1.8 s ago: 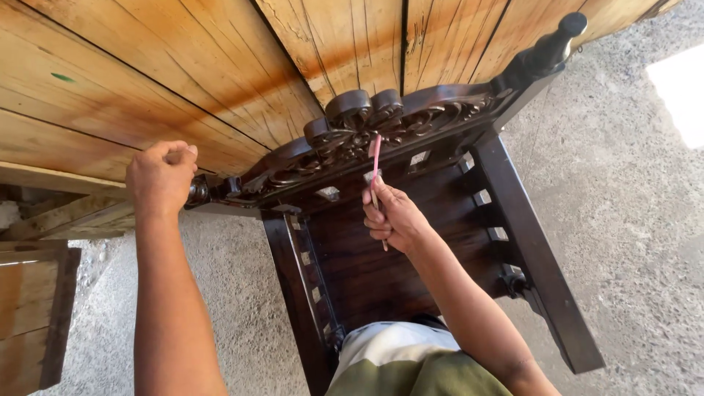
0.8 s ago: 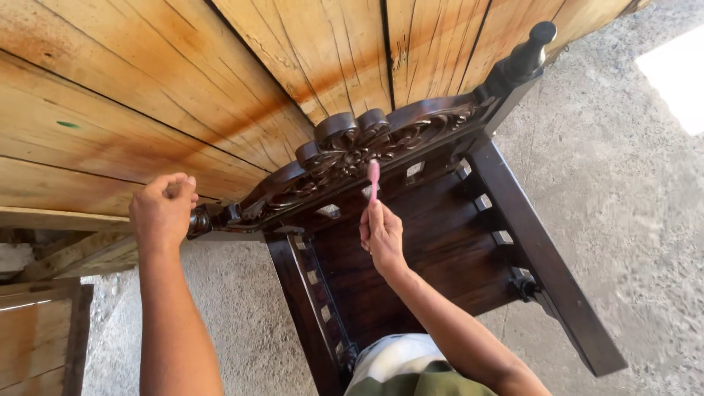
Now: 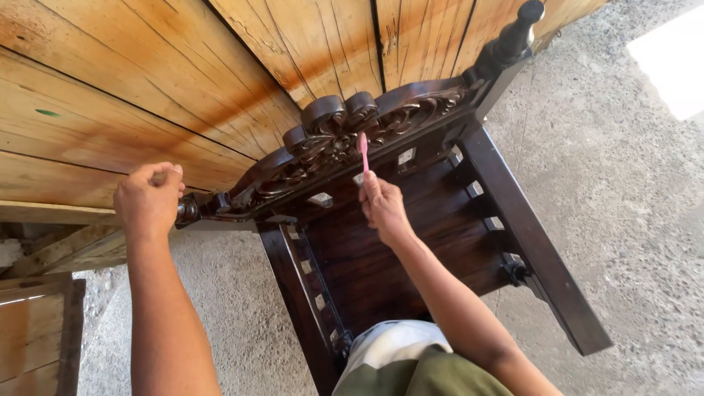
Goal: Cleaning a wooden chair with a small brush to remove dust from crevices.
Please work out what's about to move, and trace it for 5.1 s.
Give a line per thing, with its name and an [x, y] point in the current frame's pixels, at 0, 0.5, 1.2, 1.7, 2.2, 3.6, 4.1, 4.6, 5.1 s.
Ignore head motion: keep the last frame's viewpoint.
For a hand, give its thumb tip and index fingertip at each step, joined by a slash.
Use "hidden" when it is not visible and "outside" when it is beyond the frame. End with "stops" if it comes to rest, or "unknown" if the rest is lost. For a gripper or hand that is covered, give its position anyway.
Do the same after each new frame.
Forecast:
pink toothbrush: [365, 168] [408, 110] [361, 162] [373, 196] [413, 178] [385, 207] [402, 188] [376, 192] [374, 177]
right hand: [369, 174]/[363, 200] [420, 110]/[451, 115] [366, 160]/[348, 177] [376, 204]/[373, 201] [415, 177]/[414, 184] [387, 208]/[396, 216] [405, 190]/[413, 192] [376, 202]/[378, 213] [377, 181]/[388, 185]

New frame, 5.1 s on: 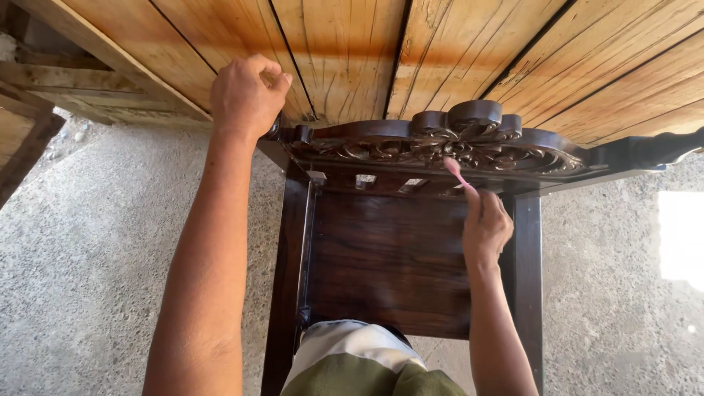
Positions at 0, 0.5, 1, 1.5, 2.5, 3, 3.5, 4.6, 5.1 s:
pink toothbrush: [466, 185] [404, 178] [410, 185] [411, 183] [499, 168] [501, 184] [501, 173] [496, 173] [470, 155]
left hand: [289, 75]/[279, 78] [291, 76]/[280, 76] [297, 76]/[287, 76] [300, 76]/[288, 75] [306, 69]/[295, 68] [305, 67]/[293, 65] [309, 69]/[297, 63] [303, 71]/[291, 66] [297, 73]/[284, 68]
right hand: [470, 190]/[474, 199] [406, 175]/[395, 180] [414, 184]/[399, 194] [417, 172]/[401, 179] [506, 172]/[518, 183] [505, 188]/[504, 199] [505, 174]/[511, 183] [507, 177]/[514, 196] [476, 159]/[480, 180]

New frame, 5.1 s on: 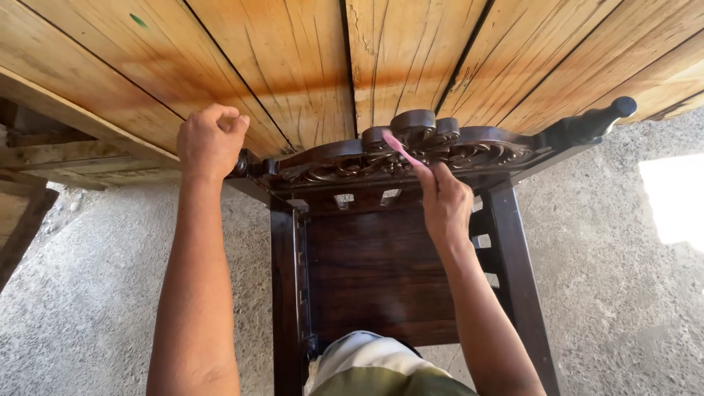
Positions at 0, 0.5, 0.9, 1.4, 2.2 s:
pink toothbrush: [415, 163] [372, 182] [388, 190] [463, 193] [494, 271]
left hand: [246, 118]/[234, 116] [241, 116]/[231, 116] [242, 116]/[232, 115] [242, 112]/[234, 109] [253, 85]/[239, 81]
right hand: [421, 166]/[430, 184] [380, 187]/[398, 196] [395, 193]/[409, 199] [466, 199]/[476, 211] [499, 276]/[513, 297]

